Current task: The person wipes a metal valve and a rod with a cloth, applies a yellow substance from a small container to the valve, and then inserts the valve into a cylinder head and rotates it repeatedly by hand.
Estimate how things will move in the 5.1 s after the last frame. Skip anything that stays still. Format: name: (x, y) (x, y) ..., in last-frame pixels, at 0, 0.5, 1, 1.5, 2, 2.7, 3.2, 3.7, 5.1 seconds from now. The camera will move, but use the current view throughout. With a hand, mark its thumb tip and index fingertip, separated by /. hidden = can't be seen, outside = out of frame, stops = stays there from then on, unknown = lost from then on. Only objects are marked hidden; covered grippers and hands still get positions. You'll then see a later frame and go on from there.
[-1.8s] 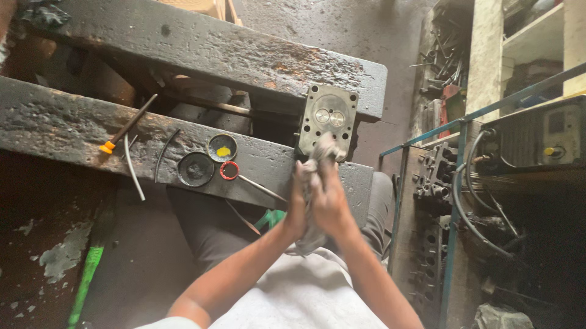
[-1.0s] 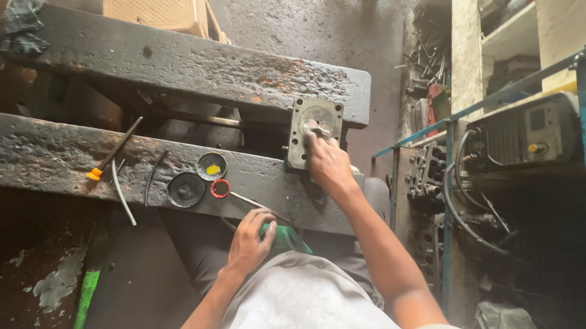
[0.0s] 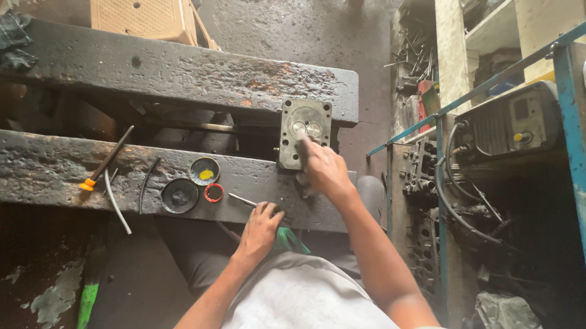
dirty grey cloth rag: (305, 164) (312, 149) (314, 146) (314, 175) (286, 210) (300, 217) (317, 204) (317, 212) (317, 212)
dark rod with suction cup: (255, 205) (270, 214) (258, 220) (261, 211) (261, 210) (274, 217) (280, 224) (359, 159) (317, 126)
left hand: (276, 224)/(282, 211) (283, 225)/(288, 212) (265, 221)/(263, 210) (268, 210)/(270, 198) (262, 215)/(267, 203) (286, 222)/(290, 230) (261, 196)/(270, 193) (328, 244)/(328, 207) (317, 227)/(314, 209)
right hand: (302, 176)/(305, 135) (313, 171)/(308, 136) (320, 158)/(312, 133) (329, 184)/(316, 166) (297, 227)/(276, 207) (315, 232)/(298, 215) (302, 224)/(298, 197) (402, 161)/(372, 171) (328, 110)/(339, 125)

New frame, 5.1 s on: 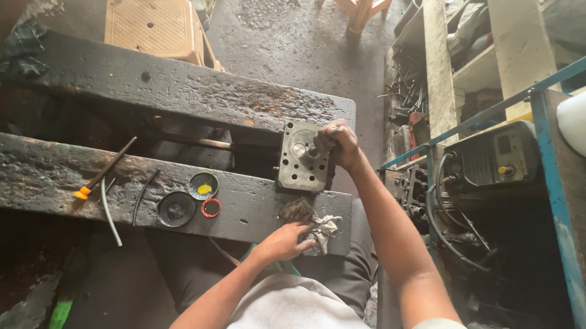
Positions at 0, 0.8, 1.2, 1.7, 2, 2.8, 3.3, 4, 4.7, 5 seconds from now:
dirty grey cloth rag: (311, 224) (311, 224) (311, 224) (311, 224) (311, 224) (311, 224) (311, 224) (311, 224) (280, 247) (263, 234)
dark rod with suction cup: (320, 144) (326, 144) (330, 147) (328, 143) (328, 143) (330, 141) (333, 151) (335, 142) (384, 137) (374, 157)
metal engine valve: (312, 154) (312, 154) (312, 154) (312, 154) (322, 157) (326, 160) (326, 160) (317, 153) (331, 147) (308, 207)
left hand: (314, 243)/(311, 226) (310, 240)/(310, 222) (310, 243)/(310, 226) (310, 246)/(310, 228) (311, 244)/(310, 227) (311, 242)/(311, 226) (310, 240)/(309, 226) (276, 222)/(278, 216) (265, 240)/(270, 244) (247, 214)/(263, 219)
right hand: (331, 130)/(340, 145) (332, 140)/(327, 129) (341, 134)/(345, 131) (339, 134)/(333, 129) (332, 134)/(335, 129) (310, 148)/(343, 121) (357, 114)/(409, 67) (320, 142)/(326, 141) (359, 132)/(363, 136) (356, 159)/(351, 165)

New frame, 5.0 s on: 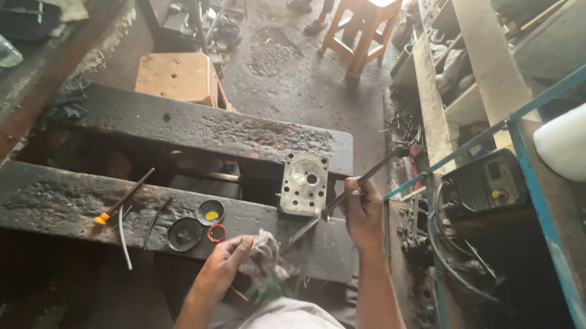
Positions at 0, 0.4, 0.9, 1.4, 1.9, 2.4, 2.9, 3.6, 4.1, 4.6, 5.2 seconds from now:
dirty grey cloth rag: (265, 259) (298, 268) (289, 285) (265, 290) (260, 292) (268, 268) (271, 286) (277, 289) (272, 291) (276, 305) (284, 293)
dark rod with suction cup: (360, 181) (335, 213) (344, 212) (333, 212) (297, 239) (290, 234) stops
metal engine valve: (305, 230) (300, 253) (301, 254) (286, 251) (263, 248) (231, 243) (262, 271) (272, 269) (264, 277) (264, 273) (270, 261)
left hand: (250, 240)/(265, 245) (293, 262)/(294, 255) (294, 272)/(294, 271) (268, 269)/(263, 281) (251, 272)/(261, 274) (231, 249)/(235, 241) (237, 267)/(249, 252) (258, 281)/(266, 264) (251, 279)/(253, 274) (260, 282)/(265, 255) (284, 263)/(264, 256)
right hand: (346, 184)/(342, 190) (323, 216)/(318, 220) (342, 208)/(337, 217) (308, 223)/(309, 228) (295, 252)/(298, 244) (295, 285)/(292, 281) (284, 296)/(275, 288) (293, 275)/(280, 272) (287, 286)/(276, 285) (297, 302)/(290, 289) (296, 284)/(291, 263)

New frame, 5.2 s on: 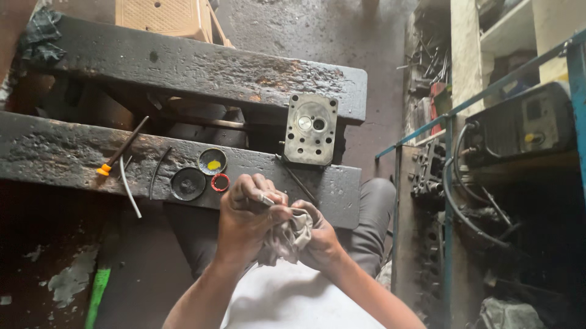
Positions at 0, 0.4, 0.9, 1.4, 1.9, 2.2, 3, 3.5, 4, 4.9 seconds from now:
dirty grey cloth rag: (287, 236) (287, 241) (289, 222) (275, 192) stops
metal engine valve: (273, 205) (282, 206) (237, 204) (138, 230) (127, 238) (139, 237) (179, 212) (211, 193) (285, 200) (293, 211)
left hand: (287, 208)/(265, 201) (278, 199)/(286, 192) (222, 195)/(222, 192) (139, 227)/(132, 230) (124, 233)/(118, 237) (138, 230)/(133, 236) (175, 211)/(175, 206) (214, 197)/(207, 184) (288, 205)/(292, 192) (292, 213)/(302, 207)
right hand: (301, 228)/(295, 208) (299, 238)/(282, 218) (313, 210)/(309, 195) (254, 194)/(244, 176) (234, 166)/(226, 164) (238, 170)/(231, 167) (245, 176)/(231, 167) (293, 228)/(264, 182) (304, 246)/(326, 192) (320, 248)/(328, 202)

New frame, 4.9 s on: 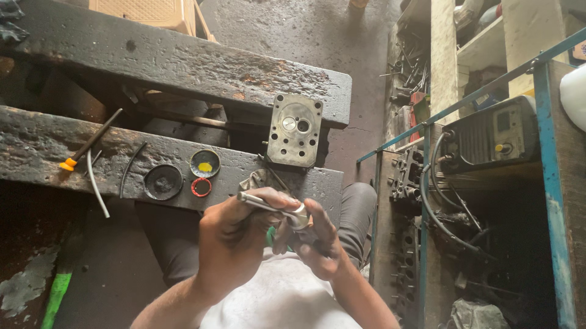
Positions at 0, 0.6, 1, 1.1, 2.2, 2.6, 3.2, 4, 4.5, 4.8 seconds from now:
metal engine valve: (276, 209) (274, 212) (274, 209) (270, 209) (278, 201) (278, 199) (277, 196) (268, 192) (273, 194) (264, 194)
left hand: (274, 212)/(284, 205) (271, 212)/(282, 206) (271, 211)/(280, 206) (269, 209)/(277, 207) (282, 208)/(280, 194) (285, 209)/(281, 194) (281, 201)/(276, 189) (273, 195)/(268, 190) (279, 195)/(271, 195) (275, 194)/(265, 195)
right hand: (301, 249)/(310, 203) (300, 238)/(305, 195) (288, 228)/(306, 209) (284, 226)/(284, 206) (296, 218)/(287, 200) (284, 222)/(295, 210) (288, 216)/(310, 211) (289, 217)/(299, 201) (288, 217)/(297, 202) (294, 225)/(280, 207)

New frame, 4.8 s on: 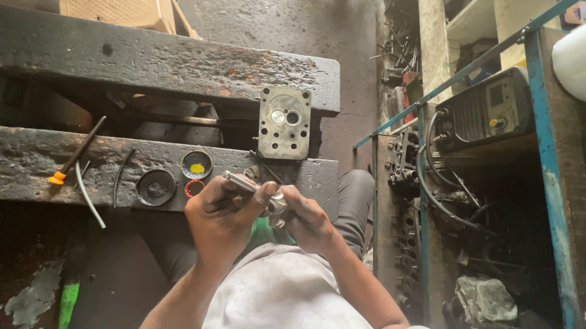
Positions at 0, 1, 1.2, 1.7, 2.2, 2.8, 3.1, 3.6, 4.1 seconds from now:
metal engine valve: (255, 190) (208, 199) (196, 201) (108, 233) (106, 235) (120, 217) (183, 189) (223, 188) (224, 187)
left hand: (265, 189)/(256, 192) (216, 192)/(210, 201) (203, 197)/(195, 204) (117, 222)/(109, 235) (115, 226)/(108, 238) (130, 211)/(121, 215) (187, 195)/(179, 182) (225, 191)/(224, 178) (229, 190)/(224, 184)
right hand: (290, 219)/(274, 202) (304, 170)/(313, 142) (313, 158)/(318, 133) (221, 199)/(192, 181) (227, 194)/(198, 179) (231, 200)/(190, 174) (257, 222)/(231, 175) (284, 234)/(255, 186) (285, 230)/(254, 185)

